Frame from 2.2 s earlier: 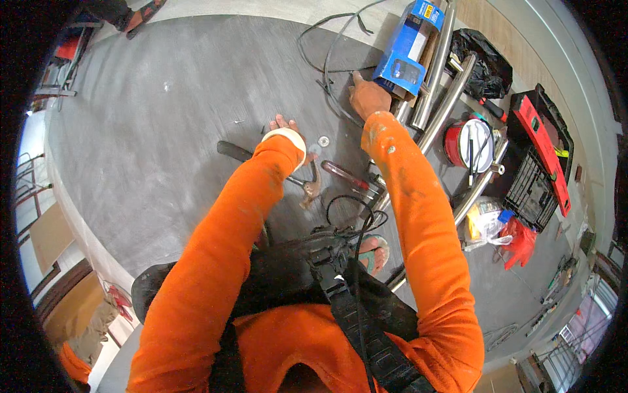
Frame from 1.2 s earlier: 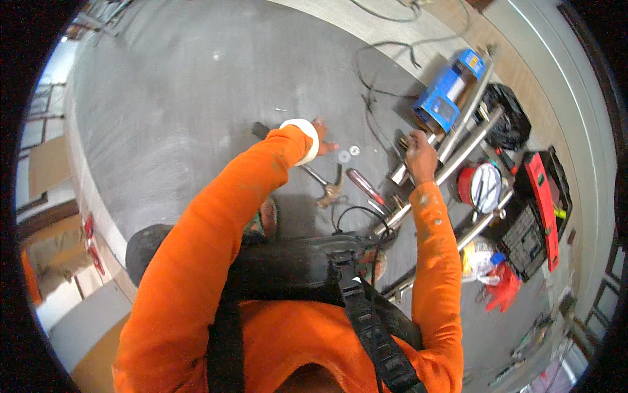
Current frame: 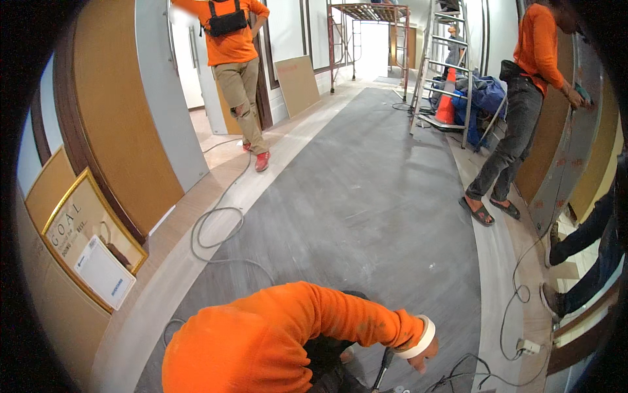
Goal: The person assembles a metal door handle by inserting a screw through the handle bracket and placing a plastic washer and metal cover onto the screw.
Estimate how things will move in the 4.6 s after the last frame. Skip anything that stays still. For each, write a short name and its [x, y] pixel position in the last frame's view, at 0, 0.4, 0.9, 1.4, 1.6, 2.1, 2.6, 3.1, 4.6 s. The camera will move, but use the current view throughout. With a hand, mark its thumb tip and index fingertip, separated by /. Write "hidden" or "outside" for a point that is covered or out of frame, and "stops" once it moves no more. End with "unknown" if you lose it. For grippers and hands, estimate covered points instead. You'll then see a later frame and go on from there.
long steel tubular door handle: outside outside outside outside outside outside outside outside [443, 319]
left hand: [420, 369]/[415, 354] [428, 380]/[429, 359] [437, 380]/[438, 368] [434, 368]/[430, 358] [430, 372]/[426, 361] [420, 364]/[421, 363] [426, 372]/[424, 363] outside [471, 306]/[470, 301]
right hand: outside outside outside/[438, 392] outside outside outside outside outside outside

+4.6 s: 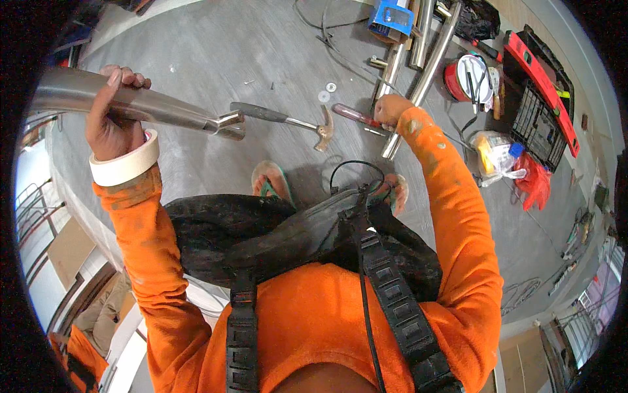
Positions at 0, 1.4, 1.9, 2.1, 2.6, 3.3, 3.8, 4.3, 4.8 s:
long steel tubular door handle: [147, 105] [131, 122] [117, 145] [101, 145] hidden hidden hidden hidden hidden
long screw with round metal cap: hidden [435, 89] [230, 73] [168, 68] outside hidden hidden hidden hidden
left hand: [112, 77]/[118, 70] [123, 109]/[129, 66] [126, 139]/[124, 77] [97, 163]/[101, 90] [138, 21]/[142, 13] unknown
right hand: [377, 117]/[381, 117] [457, 100]/[440, 88] [319, 67]/[262, 61] [261, 31]/[217, 44] unknown

